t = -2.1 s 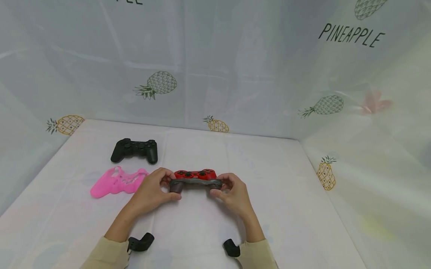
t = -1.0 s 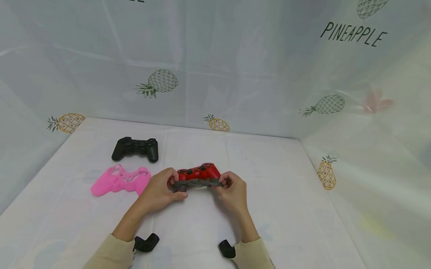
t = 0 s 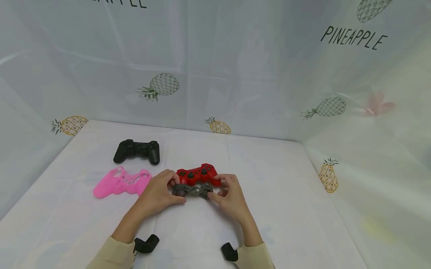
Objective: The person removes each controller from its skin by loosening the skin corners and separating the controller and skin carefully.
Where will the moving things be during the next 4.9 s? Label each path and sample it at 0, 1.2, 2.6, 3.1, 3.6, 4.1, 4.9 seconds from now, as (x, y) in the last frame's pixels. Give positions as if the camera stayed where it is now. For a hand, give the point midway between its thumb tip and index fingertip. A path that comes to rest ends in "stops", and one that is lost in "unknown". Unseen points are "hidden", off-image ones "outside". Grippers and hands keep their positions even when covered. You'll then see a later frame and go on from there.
gray silicone controller skin: (193, 191) (193, 194) (189, 195) (187, 194) (189, 193) (190, 199) (191, 202)
left hand: (182, 195) (180, 196) (179, 187) (177, 189) (181, 185) (181, 189) (179, 192)
right hand: (211, 189) (211, 195) (189, 176) (190, 173) (193, 173) (191, 180) (189, 181)

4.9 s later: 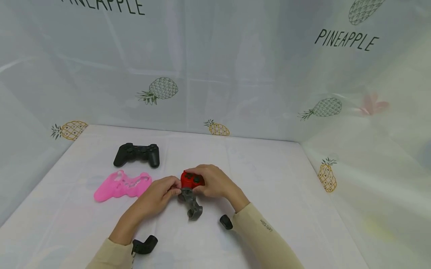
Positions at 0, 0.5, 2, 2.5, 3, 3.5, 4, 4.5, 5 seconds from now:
red game controller: (194, 180) (196, 179) (197, 168) stops
left hand: (179, 194) (182, 193) (186, 191) (184, 191) (183, 191) (183, 192) (180, 196) (180, 206) (176, 207)
right hand: (189, 182) (191, 182) (191, 190) (191, 190) (190, 191) (188, 192) (194, 197) (198, 204) (206, 210)

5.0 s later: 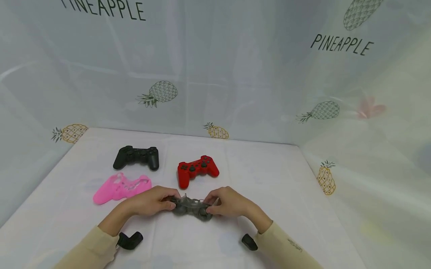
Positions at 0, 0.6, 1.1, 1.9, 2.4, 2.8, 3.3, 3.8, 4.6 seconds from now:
gray silicone controller skin: (191, 207) (193, 202) (192, 198) (194, 198) (194, 204) (192, 203) (193, 202) (193, 198) (198, 195)
left hand: (176, 209) (175, 203) (176, 197) (171, 193) (179, 202) (179, 201) (179, 199) (175, 196) (184, 191)
right hand: (206, 212) (212, 206) (211, 199) (218, 195) (214, 200) (206, 202) (205, 201) (207, 203) (217, 201)

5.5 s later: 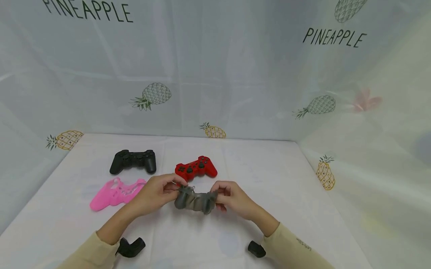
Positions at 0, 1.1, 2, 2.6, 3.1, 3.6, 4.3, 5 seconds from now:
gray silicone controller skin: (195, 200) (196, 203) (197, 208) (199, 203) (203, 191) (208, 186) (231, 170) (260, 180)
left hand: (181, 192) (185, 198) (185, 211) (180, 205) (182, 196) (190, 186) (211, 171) (245, 180)
right hand: (213, 203) (206, 196) (207, 204) (215, 204) (222, 189) (227, 182) (255, 170) (280, 180)

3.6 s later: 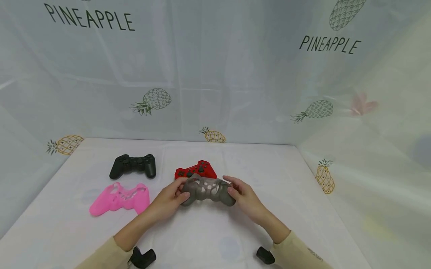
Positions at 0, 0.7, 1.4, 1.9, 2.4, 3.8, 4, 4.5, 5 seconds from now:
red game controller: (195, 171) (195, 171) (195, 171) (195, 171) (195, 171) (195, 174) (195, 174) (207, 165) (237, 160)
gray silicone controller skin: (207, 190) (231, 173) (259, 183) (260, 191) stops
left hand: (190, 190) (211, 175) (245, 184) (246, 191) (244, 190) (179, 180) (179, 183) (192, 171) (223, 163)
right hand: (227, 186) (255, 173) (280, 184) (280, 190) (278, 190) (212, 171) (207, 172) (220, 166) (251, 162)

